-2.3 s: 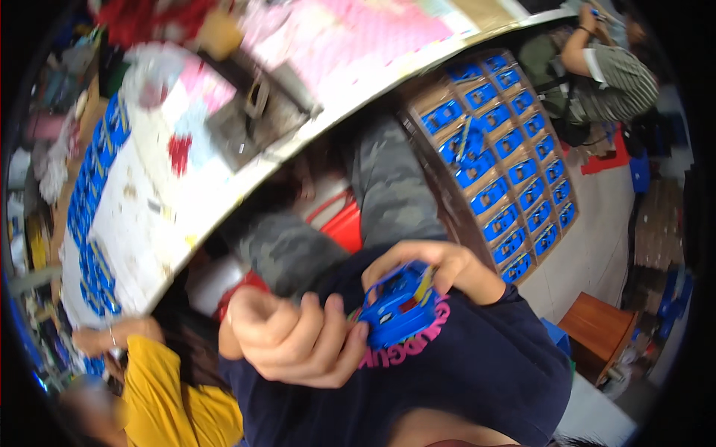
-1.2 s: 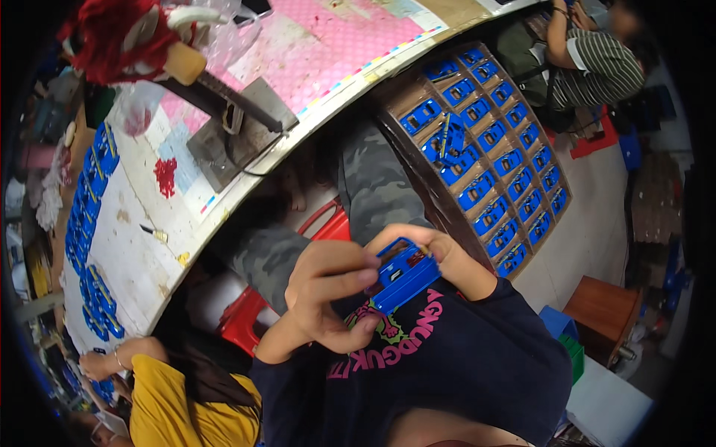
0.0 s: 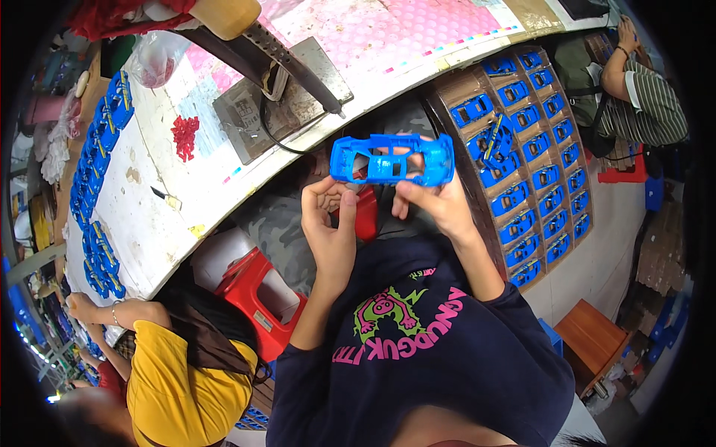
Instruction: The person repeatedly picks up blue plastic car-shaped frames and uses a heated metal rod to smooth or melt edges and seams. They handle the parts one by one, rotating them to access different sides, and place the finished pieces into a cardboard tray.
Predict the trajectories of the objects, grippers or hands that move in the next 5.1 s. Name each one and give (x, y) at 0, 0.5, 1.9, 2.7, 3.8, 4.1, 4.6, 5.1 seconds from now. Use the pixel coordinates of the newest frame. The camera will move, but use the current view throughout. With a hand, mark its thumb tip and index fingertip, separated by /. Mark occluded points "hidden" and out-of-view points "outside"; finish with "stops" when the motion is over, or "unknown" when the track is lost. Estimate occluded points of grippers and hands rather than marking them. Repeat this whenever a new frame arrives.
blue toy car shell: (392, 161) (387, 107) (405, 135) (406, 135) (408, 135) (410, 153) (456, 200) (425, 225)
left hand: (343, 190)/(339, 180) (309, 168)/(331, 134) (309, 173)/(336, 124) (310, 167)/(335, 120) (311, 170)/(338, 125) (377, 200)/(360, 166) (454, 260)/(451, 221) (436, 248)/(391, 204)
right hand: (400, 189)/(407, 139) (379, 143)/(401, 90) (392, 155)/(410, 81) (393, 150)/(412, 81) (394, 159)/(412, 83) (412, 179)/(424, 125) (476, 178)/(432, 178) (461, 194)/(412, 196)

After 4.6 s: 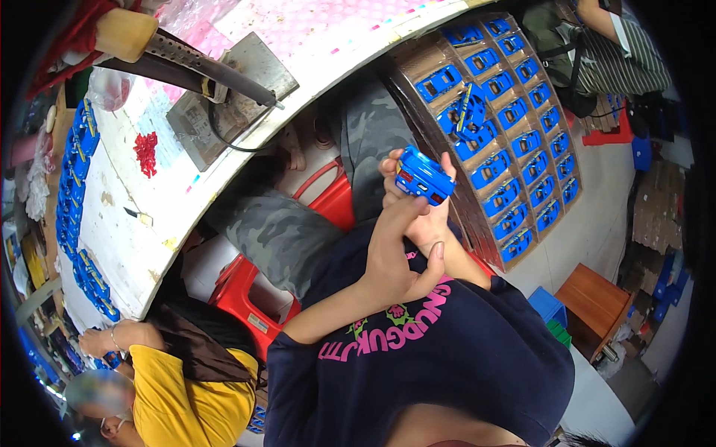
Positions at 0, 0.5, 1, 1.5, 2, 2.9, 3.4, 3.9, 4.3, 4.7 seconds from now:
blue toy car shell: (424, 177) (395, 208) (135, 275) (118, 263) stops
left hand: (430, 240)/(418, 200) (410, 230)/(354, 190) (127, 283)/(114, 274) (141, 251)/(122, 252) (330, 221)/(328, 219) (316, 201)/(314, 197) (310, 203)/(312, 196) stops
right hand: (447, 151)/(399, 157) (433, 170)/(380, 178) (339, 299)/(304, 241) (346, 309)/(321, 269) (345, 300)/(334, 268) (347, 272)/(348, 254) (358, 210)/(351, 187) (351, 221)/(339, 205) (373, 168)/(372, 153) (373, 159)/(374, 154)

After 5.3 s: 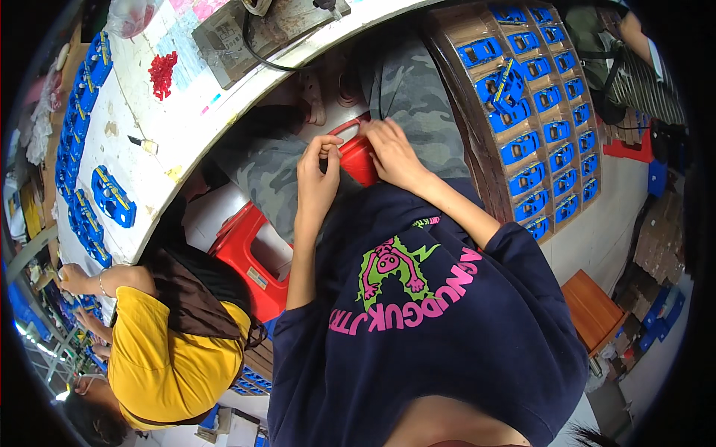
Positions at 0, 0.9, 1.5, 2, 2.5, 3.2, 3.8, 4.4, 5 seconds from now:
left hand: (335, 148)/(338, 142) (390, 144)/(396, 131) (348, 152)/(337, 138) (342, 141)/(330, 121) (360, 157)/(356, 136) (236, 145)/(218, 139) (328, 176)/(329, 156) (265, 184)/(262, 167) (230, 166)/(224, 159)
right hand: (375, 149)/(371, 133) (399, 154)/(399, 152) (425, 113)/(423, 112) (431, 108)/(429, 107) (431, 73)/(445, 63) (399, 93)/(426, 58) (404, 93)/(428, 59) stops

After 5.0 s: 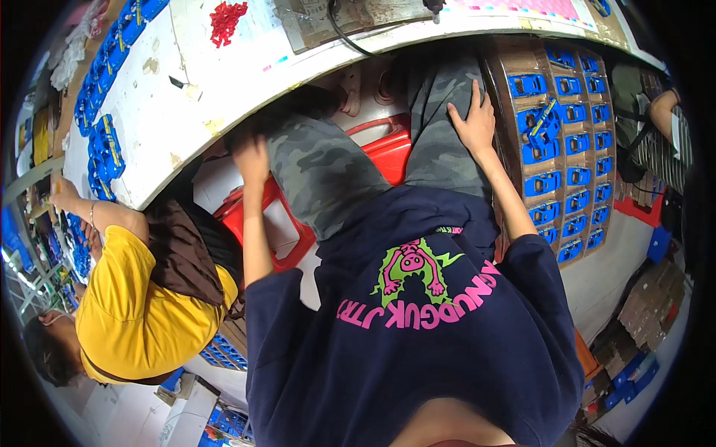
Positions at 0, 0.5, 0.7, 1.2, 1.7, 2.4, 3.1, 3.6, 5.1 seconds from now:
blue toy car shell: (546, 122) (546, 122) (546, 122) (546, 122) (546, 122) (545, 118) (505, 50) (522, 53) (522, 53)
blue toy car shell: (601, 6) (601, 6) (601, 6) (601, 6) (601, 6) (601, 6) (601, 6) (601, 6) (472, 152)
left hand: (258, 136)/(253, 128) (261, 149)/(258, 140) (256, 149)/(247, 141) (268, 134)/(260, 115) (250, 127)/(238, 122) (257, 135)/(247, 134) unknown
right hand: (450, 106)/(479, 82) (449, 106)/(478, 80) (448, 107)/(476, 82) (445, 107)/(475, 82) (448, 117)/(472, 93) (538, 113)/(552, 118) (516, 47)/(513, 53) (578, 41)/(575, 38) (463, 149)/(476, 150)

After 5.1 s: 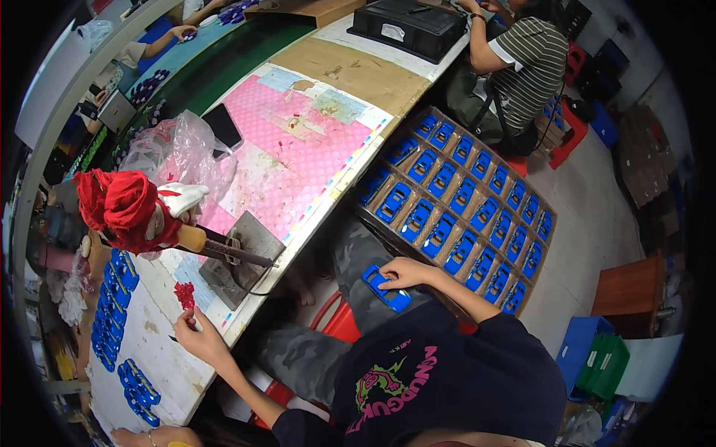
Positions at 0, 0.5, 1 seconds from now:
right hand: (381, 289)/(393, 280) (379, 290)/(381, 275) (374, 284)/(373, 267)

